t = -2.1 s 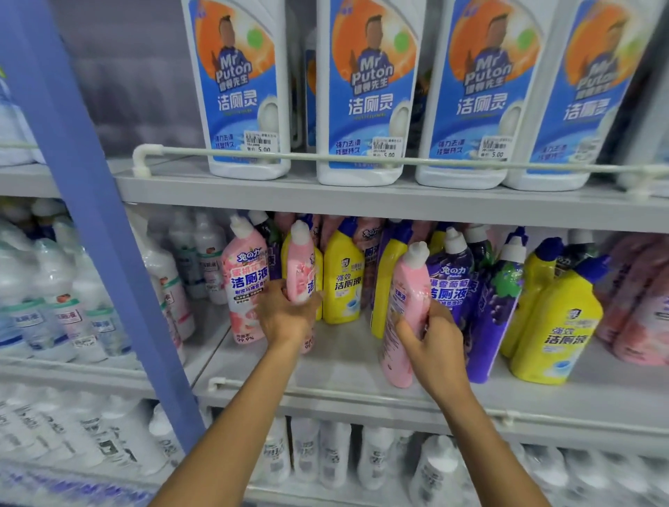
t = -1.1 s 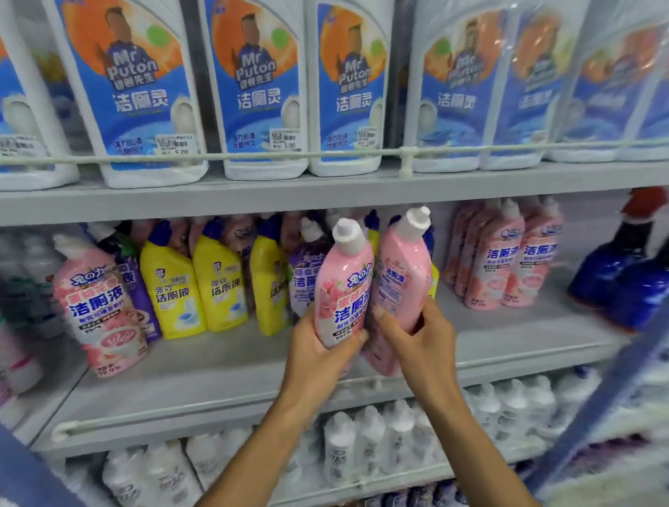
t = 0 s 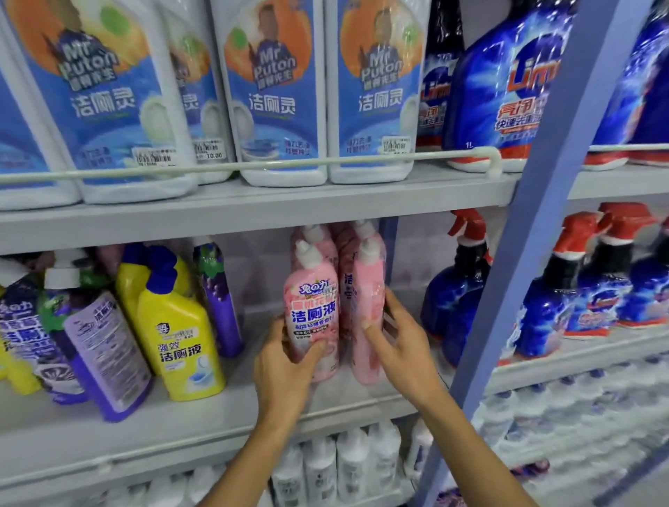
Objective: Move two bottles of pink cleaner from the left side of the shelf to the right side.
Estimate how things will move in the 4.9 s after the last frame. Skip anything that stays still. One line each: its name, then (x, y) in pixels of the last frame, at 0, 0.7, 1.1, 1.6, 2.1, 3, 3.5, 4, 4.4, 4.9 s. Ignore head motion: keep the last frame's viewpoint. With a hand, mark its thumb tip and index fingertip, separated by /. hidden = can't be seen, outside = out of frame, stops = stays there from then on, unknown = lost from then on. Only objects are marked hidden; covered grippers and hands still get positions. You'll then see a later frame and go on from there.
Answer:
pink cleaner bottle: (311, 312) (318, 304) (322, 303) (324, 301) (322, 300) (329, 293) stops
pink cleaner bottle: (368, 312) (369, 299) (371, 297) (372, 293) (372, 295) (370, 286) stops
left hand: (327, 346)/(303, 325) (326, 331)/(309, 308) (329, 333)/(313, 311) (332, 328)/(309, 304) (314, 319)/(317, 313) outside outside outside outside outside
right hand: (363, 318)/(376, 284) (348, 314)/(386, 278) (353, 309)/(387, 279) (354, 309)/(381, 287) (398, 311)/(383, 303) (25, 483)/(73, 434) outside outside outside outside

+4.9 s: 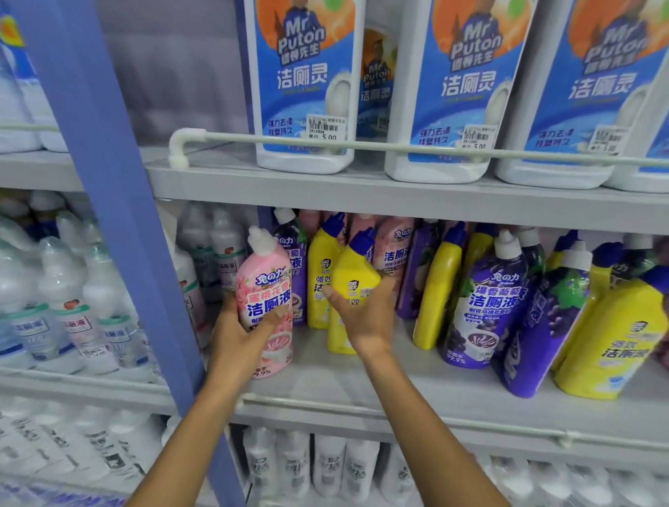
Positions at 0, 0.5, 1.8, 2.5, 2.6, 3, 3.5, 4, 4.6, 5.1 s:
pink cleaner bottle: (264, 303) (265, 304) (325, 311) outside outside outside outside outside outside outside
pink cleaner bottle: (393, 253) (393, 253) (411, 303) outside outside outside outside outside outside outside
yellow cleaner bottle with blue cap: (351, 295) (302, 284) stops
left hand: (290, 310)/(266, 295) (283, 308)/(263, 290) (356, 332)/(328, 307) outside outside outside outside outside outside outside
right hand: (325, 289)/(368, 280) (365, 253)/(387, 246) (387, 304)/(406, 285) outside outside outside outside outside outside outside

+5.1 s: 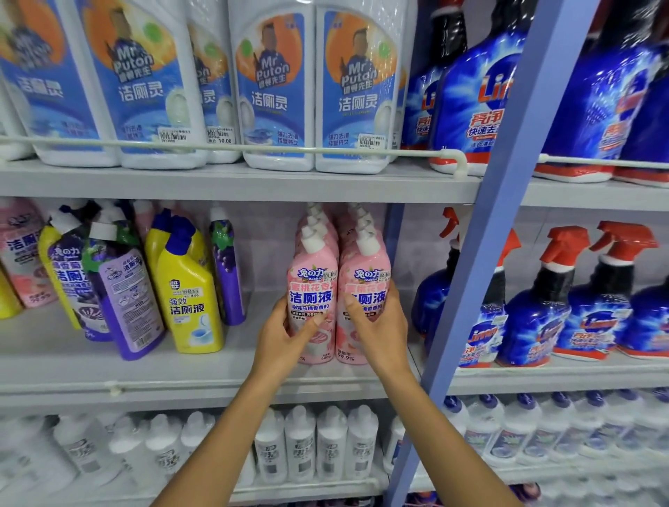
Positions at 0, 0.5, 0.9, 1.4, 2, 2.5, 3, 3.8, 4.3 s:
pink cleaner bottle: (23, 251) (23, 251) (23, 251) (23, 251) (23, 251) (20, 264) (6, 286) (5, 299) (19, 299)
yellow cleaner bottle with blue cap: outside outside outside outside outside outside outside outside (13, 271)
yellow cleaner bottle with blue cap: outside outside outside outside outside outside outside (39, 268) (39, 268)
left hand: (324, 314)/(306, 295) (244, 326)/(237, 302) (55, 355)/(86, 325) outside outside outside outside outside outside/(5, 264)
right hand: (348, 292)/(370, 275) (385, 340)/(378, 322) (221, 346)/(237, 323) outside/(11, 300) outside outside/(2, 236) outside outside outside

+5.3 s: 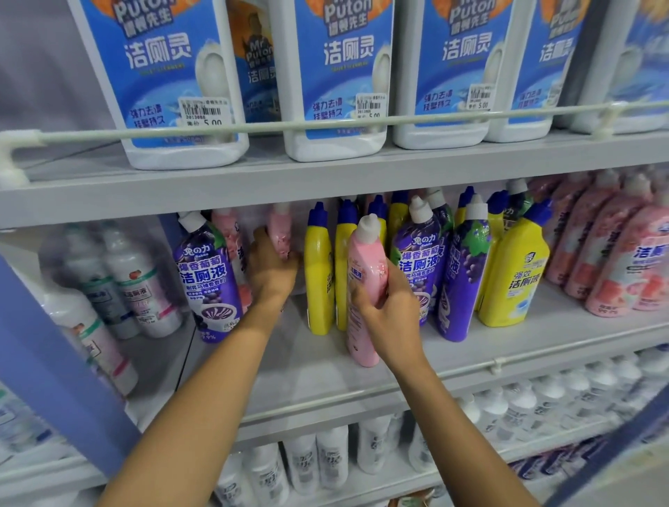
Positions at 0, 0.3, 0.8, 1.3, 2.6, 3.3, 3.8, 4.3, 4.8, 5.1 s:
pink cleaner bottle: (366, 293) (364, 290) (385, 287) (600, 273) (612, 260) (615, 262) (608, 262) (611, 260) (600, 259) (570, 244)
pink cleaner bottle: (279, 251) (265, 279) (286, 291) (566, 277) (601, 243) (551, 227) (529, 223) (521, 222) (512, 223) (512, 223)
left hand: (293, 249)/(268, 238) (285, 281)/(264, 266) (315, 312)/(304, 301) (534, 318)/(520, 298) (575, 272)/(553, 259) (540, 239)/(520, 230) (524, 235)/(501, 224) (534, 230)/(504, 217) (550, 213)/(525, 205) (597, 218)/(568, 207)
right hand: (354, 284)/(369, 260) (352, 288)/(367, 269) (364, 293)/(379, 283) (568, 279)/(587, 264) (603, 282)/(622, 255) (607, 281)/(629, 258) (596, 284)/(626, 261) (598, 283)/(629, 258) (588, 281)/(618, 264) (554, 263)/(578, 254)

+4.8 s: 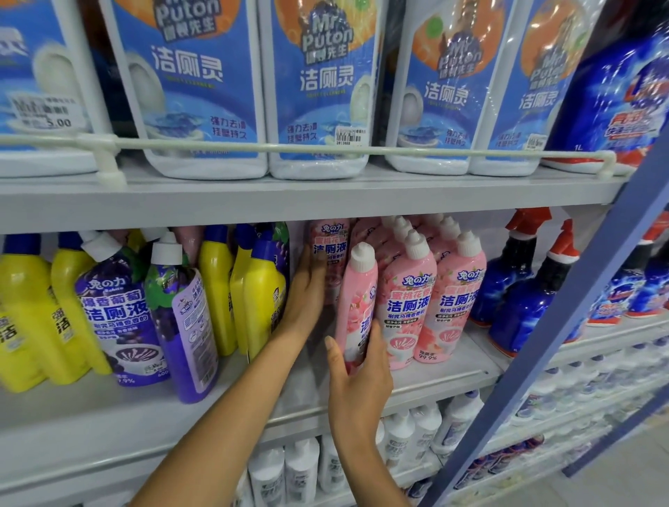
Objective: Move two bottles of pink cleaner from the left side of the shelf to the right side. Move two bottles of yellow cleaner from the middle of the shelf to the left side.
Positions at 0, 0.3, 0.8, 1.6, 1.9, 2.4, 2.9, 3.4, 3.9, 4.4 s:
pink cleaner bottle: (355, 310) (346, 289) (341, 270) (336, 262) (330, 263) stops
yellow cleaner bottle with blue cap: (13, 335) (13, 335) (13, 335) (13, 335) (13, 335) (13, 335) (13, 335) (13, 335) (13, 335) outside
yellow cleaner bottle with blue cap: (263, 298) (263, 298) (263, 298) (263, 298) (263, 298) (263, 298) (264, 311) stops
left hand: (319, 253)/(311, 240) (295, 272)/(294, 253) (174, 333)/(202, 291) (59, 365)/(93, 328) (79, 361)/(103, 328) (187, 323)/(174, 314) (188, 336)/(160, 322) (199, 330)/(175, 322) (29, 306)/(9, 303) outside
right hand: (328, 338)/(375, 316) (315, 310)/(353, 300) (305, 281)/(349, 282) (299, 272)/(343, 278) (304, 249)/(333, 276) (301, 274)/(303, 269) (244, 303)/(257, 292) (243, 312)/(253, 298) stops

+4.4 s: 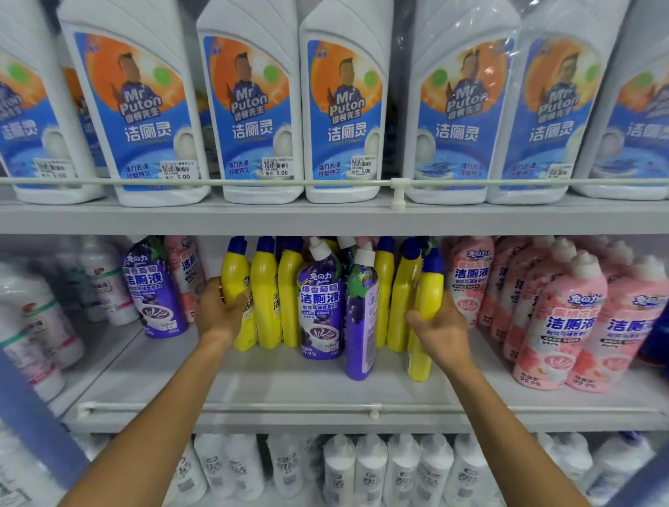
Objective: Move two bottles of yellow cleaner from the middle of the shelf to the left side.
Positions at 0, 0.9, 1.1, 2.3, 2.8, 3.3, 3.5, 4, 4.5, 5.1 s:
yellow cleaner bottle with blue cap: (238, 295) (94, 327) stops
yellow cleaner bottle with blue cap: (266, 295) (266, 295) (266, 295) (266, 295) (266, 295) (264, 297) (260, 308) (245, 317) (207, 305) (212, 289)
yellow cleaner bottle with blue cap: (425, 316) (187, 331) (148, 323) (132, 325) stops
yellow cleaner bottle with blue cap: (402, 296) (402, 296) (402, 296) (402, 296) (402, 296) (405, 298) (408, 311) (421, 320) (260, 308) (243, 290)
left hand: (249, 292)/(235, 290) (101, 323)/(81, 325) (99, 326)/(84, 324) (56, 353)/(74, 324) (222, 268)/(228, 266) (273, 279)/(265, 274) (262, 294)/(257, 289) (259, 321)/(243, 304) (217, 304)/(199, 305) (214, 309)/(203, 310)
right hand: (410, 314)/(420, 298) (164, 337)/(168, 319) (116, 321)/(132, 303) (229, 318)/(230, 308) (441, 270)/(425, 264) (400, 281)/(406, 267) (405, 295)/(406, 280) (403, 327)/(411, 313) (245, 313)/(252, 296) (230, 296)/(239, 293)

